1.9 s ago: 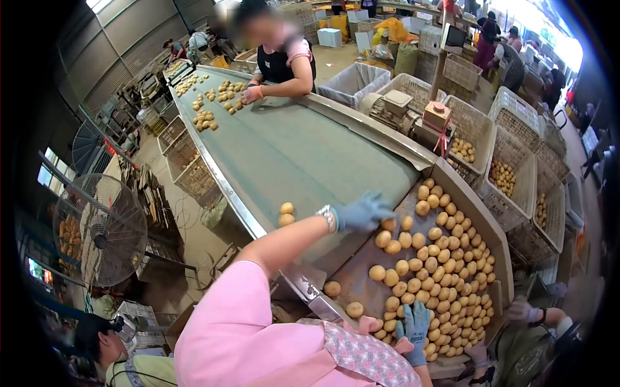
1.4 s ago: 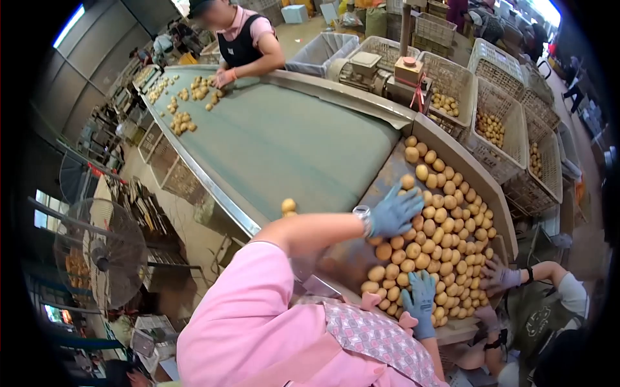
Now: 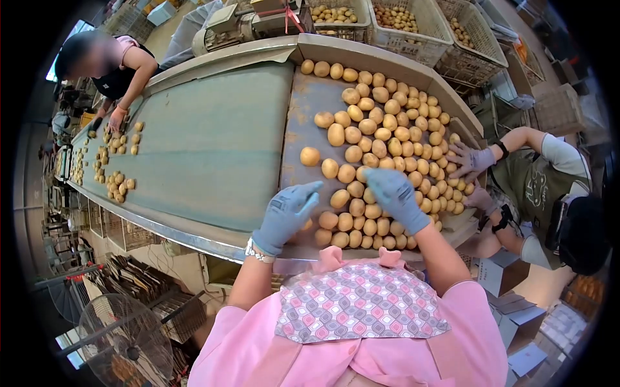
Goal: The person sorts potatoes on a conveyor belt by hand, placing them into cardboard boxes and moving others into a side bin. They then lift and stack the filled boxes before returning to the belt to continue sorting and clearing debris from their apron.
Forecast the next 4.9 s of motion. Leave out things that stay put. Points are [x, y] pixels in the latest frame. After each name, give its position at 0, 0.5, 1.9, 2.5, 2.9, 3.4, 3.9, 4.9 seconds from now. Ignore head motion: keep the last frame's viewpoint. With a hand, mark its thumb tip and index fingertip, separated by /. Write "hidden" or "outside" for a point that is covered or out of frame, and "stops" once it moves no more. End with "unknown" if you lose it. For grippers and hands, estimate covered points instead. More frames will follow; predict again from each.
round yellow potato: hidden hidden [273, 183] [358, 212] [403, 225] [392, 200] [362, 204] hidden
round yellow potato: hidden hidden [387, 146] [368, 232] [405, 241] [395, 217] [371, 219] hidden
large yellow potato: hidden hidden hidden hidden [383, 159] [372, 165] [315, 169] [334, 173]
left hand: [312, 197]/[316, 180] [291, 179]/[291, 165] [263, 174]/[276, 160] [355, 197]/[366, 174] [385, 183]/[391, 171] [376, 194]/[392, 181] [323, 177]/[328, 158] [313, 167]/[318, 145]
right hand: [371, 184]/[366, 179] [348, 143]/[344, 132] [382, 147]/[388, 134] [364, 209]/[346, 201] [417, 218]/[402, 213] [400, 206]/[389, 189] [373, 200]/[359, 197] [352, 166]/[337, 153]

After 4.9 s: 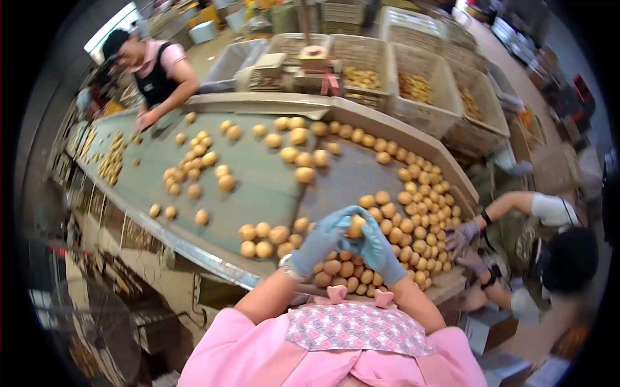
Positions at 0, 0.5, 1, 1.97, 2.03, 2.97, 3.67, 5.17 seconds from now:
cardboard box of potatoes: hidden hidden hidden hidden hidden hidden [404, 342] [399, 356]
left hand: [343, 219]/[348, 204] [313, 200]/[315, 184] [327, 204]/[328, 185] [298, 270]/[304, 260] [299, 280]/[304, 272] [306, 312]/[310, 294] [299, 301]/[305, 286] [365, 354]/[367, 358]
right hand: [369, 223]/[358, 212] [371, 195]/[370, 173] [329, 247]/[329, 232] [459, 292]/[465, 285] [462, 291]/[467, 284] [424, 277]/[423, 272] [397, 380]/[396, 380] [359, 385]/[372, 385]

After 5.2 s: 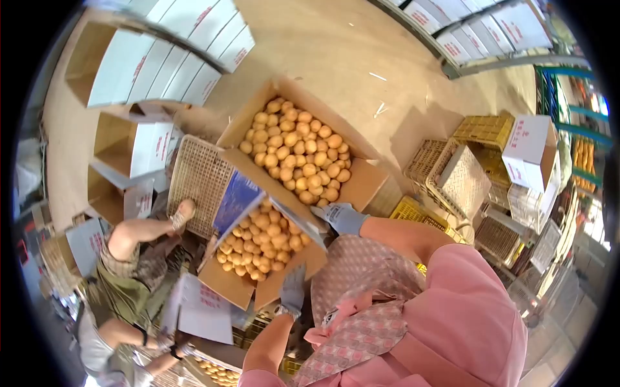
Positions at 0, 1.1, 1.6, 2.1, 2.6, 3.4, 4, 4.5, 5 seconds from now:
cardboard box of potatoes: [260, 244] [255, 216] stops
handful of potatoes: hidden hidden hidden hidden hidden hidden hidden [254, 239] [291, 184]
left hand: [303, 284]/[303, 267] [281, 206]/[277, 201] [270, 260]/[262, 250] [300, 303]/[298, 297] [315, 320]/[315, 313] [253, 254]/[267, 239] [241, 243]/[255, 227] [250, 241]/[258, 226] [275, 203]/[289, 183]
right hand: [329, 222]/[312, 206] [357, 147]/[356, 136] [359, 143]/[363, 134] [359, 138]/[363, 129] [360, 177]/[383, 171] [262, 233]/[261, 212] [251, 233]/[249, 214] [250, 249]/[247, 231] [285, 186]/[286, 165]

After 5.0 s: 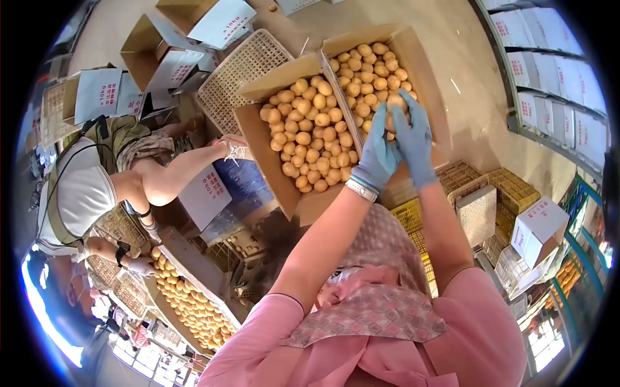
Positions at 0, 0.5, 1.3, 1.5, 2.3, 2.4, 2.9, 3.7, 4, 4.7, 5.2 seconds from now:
left hand: [371, 121]/[387, 113] [275, 149]/[287, 147] [266, 133]/[286, 123] [269, 133]/[283, 127] [303, 158]/[311, 153] [292, 164]/[303, 155] [292, 170]/[310, 161] [290, 151]/[307, 139] [295, 178]/[312, 166] [251, 351]/[249, 336] [251, 369]/[244, 370]
right hand: [389, 112]/[399, 96] [269, 114]/[271, 101] [266, 132]/[277, 120] [271, 131]/[280, 122] [334, 121]/[337, 108] [321, 137]/[324, 133] [297, 144]/[299, 125] [299, 161]/[297, 146] [305, 187]/[303, 175] [290, 292]/[286, 286] [236, 344]/[229, 343]

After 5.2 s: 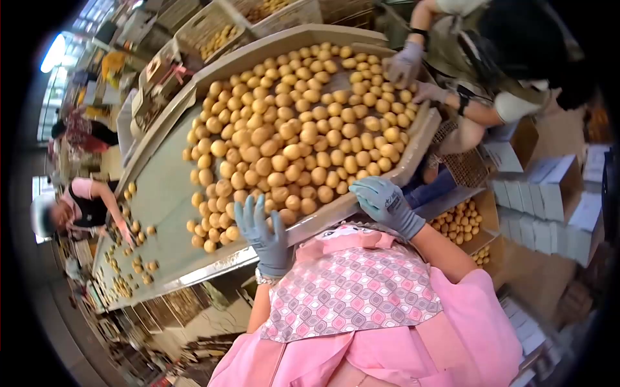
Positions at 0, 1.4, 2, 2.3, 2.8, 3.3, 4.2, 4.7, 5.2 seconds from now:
oval yellow potato: hidden hidden hidden [268, 131] [254, 141] [281, 156] hidden hidden hidden
round yellow potato: hidden hidden hidden hidden [273, 115] [309, 159] hidden hidden hidden
left hand: [272, 213]/[262, 198] [257, 212]/[249, 200] [226, 178]/[217, 164] [264, 139]/[263, 121] [244, 147]/[255, 137] [281, 167]/[262, 147] [225, 307]/[220, 299] [290, 293]/[283, 280] [290, 309]/[283, 305]
right hand: [363, 201]/[356, 187] [367, 94]/[365, 91] [289, 156]/[284, 155] [296, 153]/[293, 153] [281, 120]/[269, 110] [291, 150]/[283, 145] [232, 234]/[213, 224] [302, 302]/[294, 297] [299, 342]/[300, 329]

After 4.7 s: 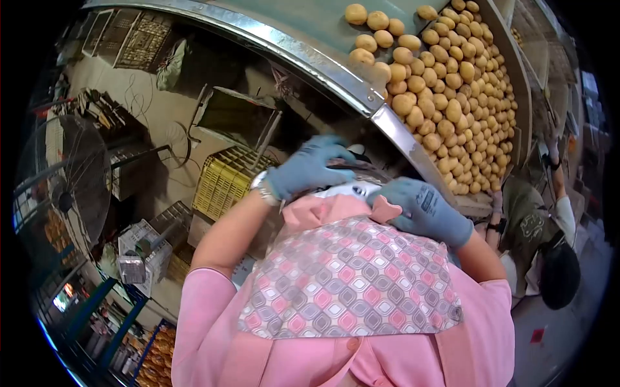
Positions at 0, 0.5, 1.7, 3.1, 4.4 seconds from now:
left hand: [343, 179]/[346, 159] [316, 189]/[314, 178] [338, 150]/[340, 131] [317, 149]/[318, 132] [258, 155]/[271, 124]
right hand: [386, 217]/[377, 201] [328, 249]/[333, 232] [339, 180]/[341, 169] [422, 167]/[412, 131] [260, 235]/[255, 216]

